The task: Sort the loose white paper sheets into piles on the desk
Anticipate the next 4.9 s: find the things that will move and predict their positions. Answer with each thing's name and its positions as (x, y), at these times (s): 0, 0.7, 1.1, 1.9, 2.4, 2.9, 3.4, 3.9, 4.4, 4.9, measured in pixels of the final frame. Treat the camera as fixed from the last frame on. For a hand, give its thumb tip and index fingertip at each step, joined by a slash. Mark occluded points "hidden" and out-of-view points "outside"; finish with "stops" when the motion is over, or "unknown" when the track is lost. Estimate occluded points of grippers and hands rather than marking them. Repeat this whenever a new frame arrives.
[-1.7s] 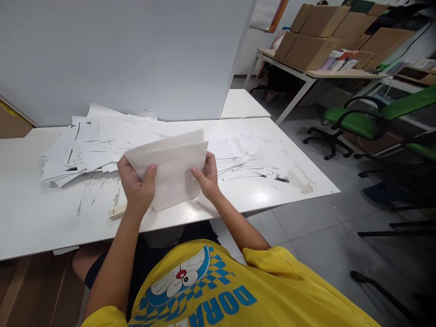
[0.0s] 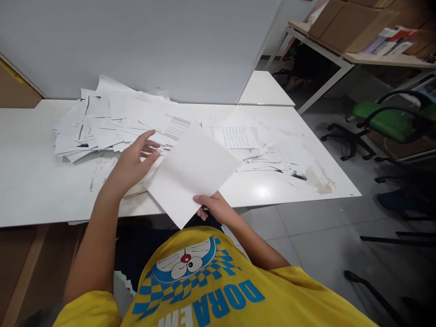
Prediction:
blank white paper sheets: (192, 174) (188, 196) (202, 171) (223, 132) stops
paper sheets with printed table: (169, 124) (169, 124) (169, 124) (169, 124) (147, 124) (134, 117) (156, 172) (158, 186) (166, 191) (174, 177)
cream stapler: (136, 190) (145, 190) (149, 190) (145, 195) (142, 193) (123, 197) (123, 197) (123, 197) (123, 197) (131, 193)
left hand: (160, 154)/(155, 134) (155, 177)/(156, 167) (148, 179)/(151, 167) (145, 180)/(151, 177) (143, 182)/(148, 181) (110, 181)/(122, 164) (140, 177)/(134, 167) (143, 194)/(132, 183) (140, 197)/(136, 196) (146, 190)/(133, 179)
right hand: (192, 199)/(198, 211) (177, 209)/(177, 227) unknown

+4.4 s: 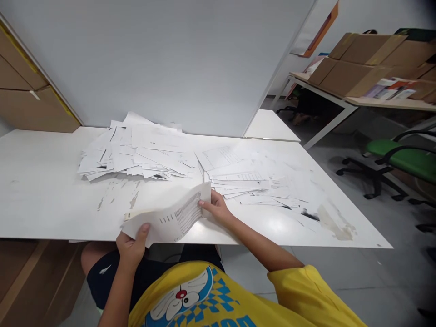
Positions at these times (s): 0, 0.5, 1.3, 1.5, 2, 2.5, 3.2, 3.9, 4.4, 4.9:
paper sheets with printed table: (170, 218) (179, 204) (192, 219) (190, 219) (185, 216) (184, 214) (224, 172) (234, 175) stops
lightly printed white paper sheets: hidden hidden hidden hidden hidden hidden hidden hidden (150, 144) (159, 143)
cream stapler: (129, 216) (138, 215) (148, 214) (150, 214) hidden hidden (140, 216) (138, 221) (135, 226) (133, 225)
left hand: (146, 221)/(142, 219) (152, 214)/(142, 202) (153, 218)/(154, 200) (153, 221)/(158, 204) (151, 224)/(162, 209) (148, 224)/(161, 209) (148, 224)/(154, 209) (150, 225)/(155, 209) (148, 227)/(154, 209) (147, 227)/(152, 210)
right hand: (200, 202)/(196, 197) (207, 201)/(207, 205) (216, 217)/(213, 214) (214, 216)/(211, 214) (208, 213)/(204, 208) (209, 210)/(206, 207) (240, 169)/(254, 156) (220, 179)/(214, 171) (161, 153)/(160, 144) (174, 147)/(173, 150)

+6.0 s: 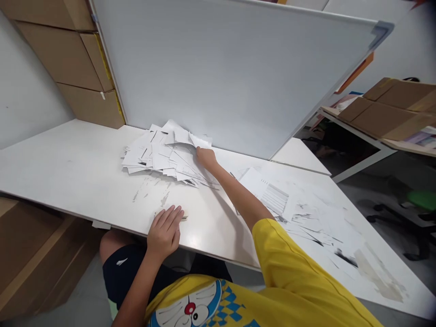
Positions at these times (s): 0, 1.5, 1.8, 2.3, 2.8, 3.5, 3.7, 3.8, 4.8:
lightly printed white paper sheets: (189, 141) (144, 235) (157, 228) (168, 225) (178, 219) (248, 219) (258, 216) (258, 214) (241, 218)
right hand: (200, 154)/(199, 155) (171, 219)/(150, 228) (185, 168)/(189, 157) (199, 165)/(198, 172) (177, 267)/(177, 256) (257, 223)/(256, 216) (260, 227)/(255, 223) (261, 226)/(255, 224) (253, 224)/(248, 231)

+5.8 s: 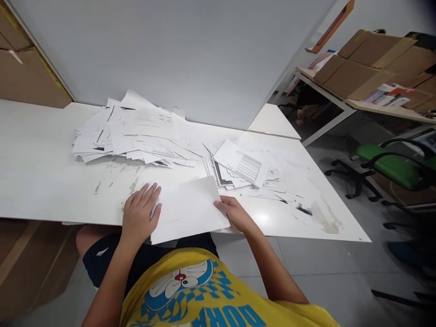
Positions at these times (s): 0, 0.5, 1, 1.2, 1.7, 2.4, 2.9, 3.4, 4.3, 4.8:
lightly printed white paper sheets: (189, 209) (185, 196) (277, 131) (244, 150) (249, 159) stops
paper sheets with handwriting: hidden hidden hidden (153, 124) (153, 124) (178, 114) (198, 145) (170, 190) (209, 201) (200, 213)
cream stapler: (127, 205) (125, 203) (125, 203) (125, 204) (123, 206) (121, 209) (119, 210) (132, 209) stops
left hand: (158, 204)/(163, 188) (157, 206)/(165, 191) (156, 206)/(163, 189) (156, 205)/(163, 188) (157, 205)/(162, 189) (155, 204)/(160, 190) (159, 208)/(162, 191) (163, 202)/(156, 186) (169, 214)/(161, 200) (175, 223)/(173, 198)
right hand: (212, 202)/(211, 208) (210, 197)/(211, 204) (275, 171)/(271, 158) (248, 177)/(238, 168) (203, 156)/(202, 147) (201, 134)/(202, 129) (221, 149)/(219, 144) (176, 230)/(171, 212) (245, 191)/(242, 190) (227, 198)/(232, 191)

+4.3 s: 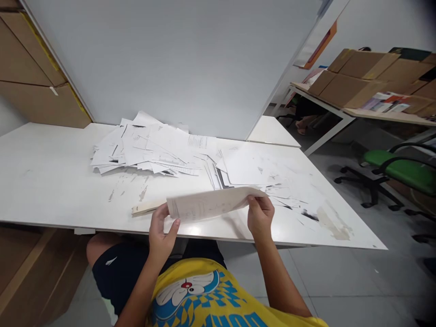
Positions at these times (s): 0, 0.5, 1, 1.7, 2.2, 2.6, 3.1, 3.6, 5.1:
paper sheets with handwriting: (213, 203) (205, 215) (203, 207) (195, 207) (191, 208) (191, 203) (237, 171) (242, 169) (242, 169)
cream stapler: (146, 208) (146, 208) (146, 208) (162, 200) (163, 200) (163, 197) (164, 193) (164, 192) (160, 204)
left hand: (177, 217)/(169, 205) (183, 225)/(180, 203) (174, 218)/(174, 218) (164, 208)/(162, 194) (163, 207)/(164, 194) (163, 208)/(166, 196) (161, 208)/(162, 195) (158, 210)/(161, 192) (162, 209)/(162, 196)
right hand: (247, 195)/(245, 195) (230, 201)/(234, 195) (226, 203)/(223, 197) (217, 202)/(212, 198) (213, 202)/(210, 199) (211, 199)/(207, 197) (255, 164)/(262, 156) (170, 136)/(172, 130) (166, 171)/(167, 158)

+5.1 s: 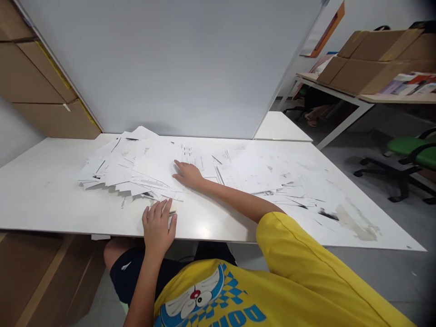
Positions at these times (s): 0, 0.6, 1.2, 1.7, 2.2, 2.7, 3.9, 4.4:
white sheet with printed heading: (167, 162) (174, 170) (220, 168) (254, 174) stops
white sheets with faint text: hidden hidden (185, 167) (191, 176) (193, 181) (202, 179) (221, 207) (217, 199)
white sheet with printed rectangle: hidden hidden hidden hidden hidden (178, 176) (184, 185) (197, 171)
left hand: (173, 214)/(172, 200) (167, 196)/(153, 181) (204, 204)/(196, 183) (182, 197)/(174, 187) (186, 190)/(170, 170) (199, 201)/(195, 187) (205, 237)/(209, 229) (192, 226)/(192, 224)
right hand: (174, 175)/(173, 162) (190, 182)/(187, 187) (234, 158)/(233, 158) (201, 172)/(204, 162) (203, 177)/(203, 169) (205, 181)/(205, 176) (204, 173)/(204, 173) (215, 169)/(213, 166)

